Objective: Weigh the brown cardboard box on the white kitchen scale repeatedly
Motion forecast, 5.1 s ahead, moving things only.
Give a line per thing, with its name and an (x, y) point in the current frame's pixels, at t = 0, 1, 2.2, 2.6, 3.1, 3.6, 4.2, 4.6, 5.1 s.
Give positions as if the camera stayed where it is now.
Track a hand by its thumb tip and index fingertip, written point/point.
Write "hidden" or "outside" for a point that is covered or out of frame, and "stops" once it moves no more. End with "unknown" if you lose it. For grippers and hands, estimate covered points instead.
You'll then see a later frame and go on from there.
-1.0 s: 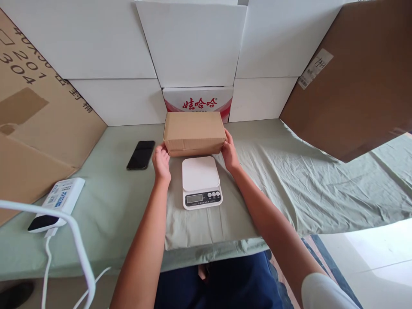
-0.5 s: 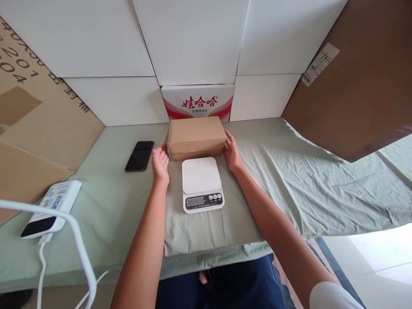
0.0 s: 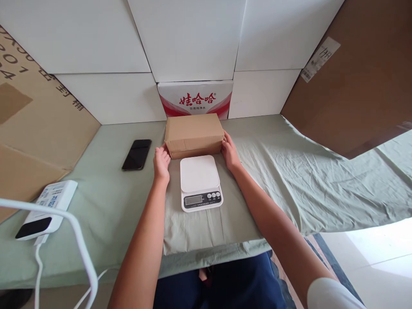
small brown cardboard box: (194, 136) (199, 161) (196, 142) (194, 132) stops
left hand: (155, 146)/(169, 141) (152, 200)/(162, 176) (143, 176)/(156, 159) (157, 147)/(167, 144) (137, 149)/(151, 140) (151, 146)/(166, 142) (154, 146)/(167, 142) (154, 147)/(166, 141) (149, 161)/(160, 147)
right hand: (222, 140)/(220, 129) (239, 173)/(235, 157) (235, 159)/(234, 140) (219, 144)/(222, 131) (237, 137)/(242, 127) (223, 142)/(223, 130) (222, 142)/(220, 130) (224, 140)/(222, 128) (233, 141)/(226, 130)

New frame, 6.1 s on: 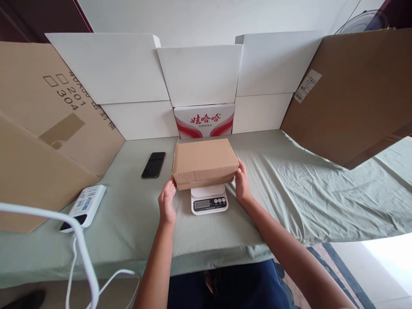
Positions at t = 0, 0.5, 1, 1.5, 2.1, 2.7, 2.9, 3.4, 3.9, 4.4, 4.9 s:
small brown cardboard box: (205, 163) (205, 164) (205, 166) (205, 168) (206, 169) (207, 163) (205, 147) (201, 146) stops
left hand: (164, 190)/(173, 177) (164, 190)/(173, 177) (162, 193)/(172, 181) (162, 199)/(172, 185) (164, 199)/(172, 184) (164, 192)/(173, 178) (164, 166)/(173, 158) (170, 158)/(176, 154) (170, 157)/(178, 155) stops
right hand: (238, 168)/(233, 159) (239, 169)/(233, 160) (239, 172)/(234, 163) (240, 174)/(235, 166) (243, 174)/(238, 164) (244, 171)/(240, 159) (241, 158)/(238, 146) (229, 150)/(225, 141) (228, 149)/(224, 142) stops

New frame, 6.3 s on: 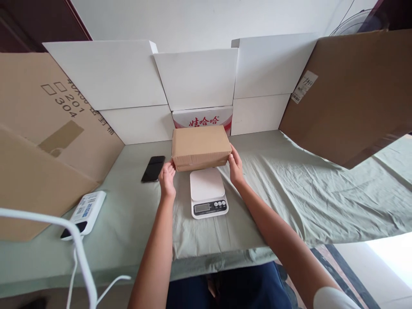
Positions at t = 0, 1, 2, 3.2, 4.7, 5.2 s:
small brown cardboard box: (201, 148) (205, 173) (206, 173) (202, 146) (199, 151) (199, 149)
left hand: (164, 169)/(173, 161) (170, 198)/(173, 190) (167, 198)/(169, 187) (169, 165)/(172, 159) (174, 161)/(177, 159) (171, 165)/(173, 162)
right hand: (231, 155)/(228, 144) (240, 181)/(236, 169) (242, 179)/(239, 167) (229, 160)/(231, 143) (220, 164)/(220, 145) (222, 163)/(224, 146)

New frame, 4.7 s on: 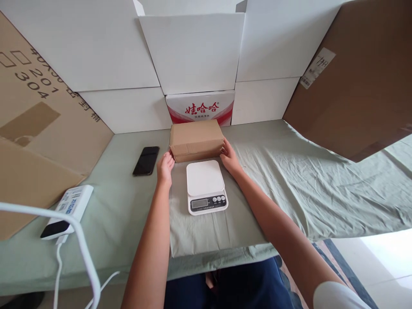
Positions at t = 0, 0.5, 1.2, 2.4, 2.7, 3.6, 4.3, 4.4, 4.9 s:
small brown cardboard box: (197, 141) (197, 138) (200, 161) (203, 165) (203, 165) (203, 165) (203, 128) (202, 128) (199, 139)
left hand: (168, 152)/(172, 150) (164, 156)/(168, 153) (160, 193)/(164, 183) (164, 196)/(167, 184) (150, 199)/(153, 184) (150, 200)/(163, 182) (155, 154)/(170, 144) (164, 147)/(176, 141) (164, 152)/(175, 146)
right hand: (219, 156)/(220, 135) (222, 154)/(224, 136) (237, 177)/(235, 159) (238, 181)/(238, 163) (252, 175)/(257, 158) (246, 180)/(245, 161) (233, 150)/(241, 128) (225, 145)/(232, 126) (219, 148)/(224, 133)

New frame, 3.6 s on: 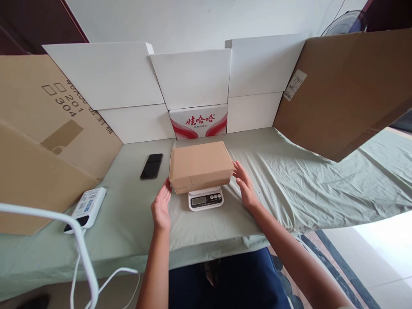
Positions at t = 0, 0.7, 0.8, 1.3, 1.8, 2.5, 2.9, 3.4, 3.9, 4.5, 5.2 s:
small brown cardboard box: (201, 167) (200, 136) (200, 136) (197, 145) (198, 146) (197, 147) (197, 147) (197, 147) (197, 147) (198, 147) (197, 143)
left hand: (157, 195)/(167, 182) (161, 157)/(173, 150) (168, 153)/(178, 147) (168, 157)/(177, 152) stops
right hand: (236, 178)/(235, 162) (224, 153)/(230, 135) (218, 149)/(225, 134) (215, 152)/(219, 140) stops

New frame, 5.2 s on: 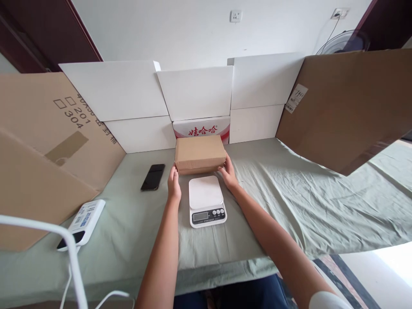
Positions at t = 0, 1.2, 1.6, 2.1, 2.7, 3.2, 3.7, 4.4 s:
small brown cardboard box: (200, 154) (205, 180) stops
left hand: (175, 170)/(176, 163) (170, 213)/(174, 195) (170, 213)/(174, 194) (168, 215)/(170, 193) (163, 216)/(166, 194) (164, 217)/(171, 195) (166, 217)/(173, 197) (168, 217)/(174, 198)
right hand: (219, 166)/(223, 151) (231, 198)/(234, 175) (231, 199)/(234, 175) (232, 197)/(237, 174) (235, 194)/(239, 173) (234, 195)/(234, 174) stops

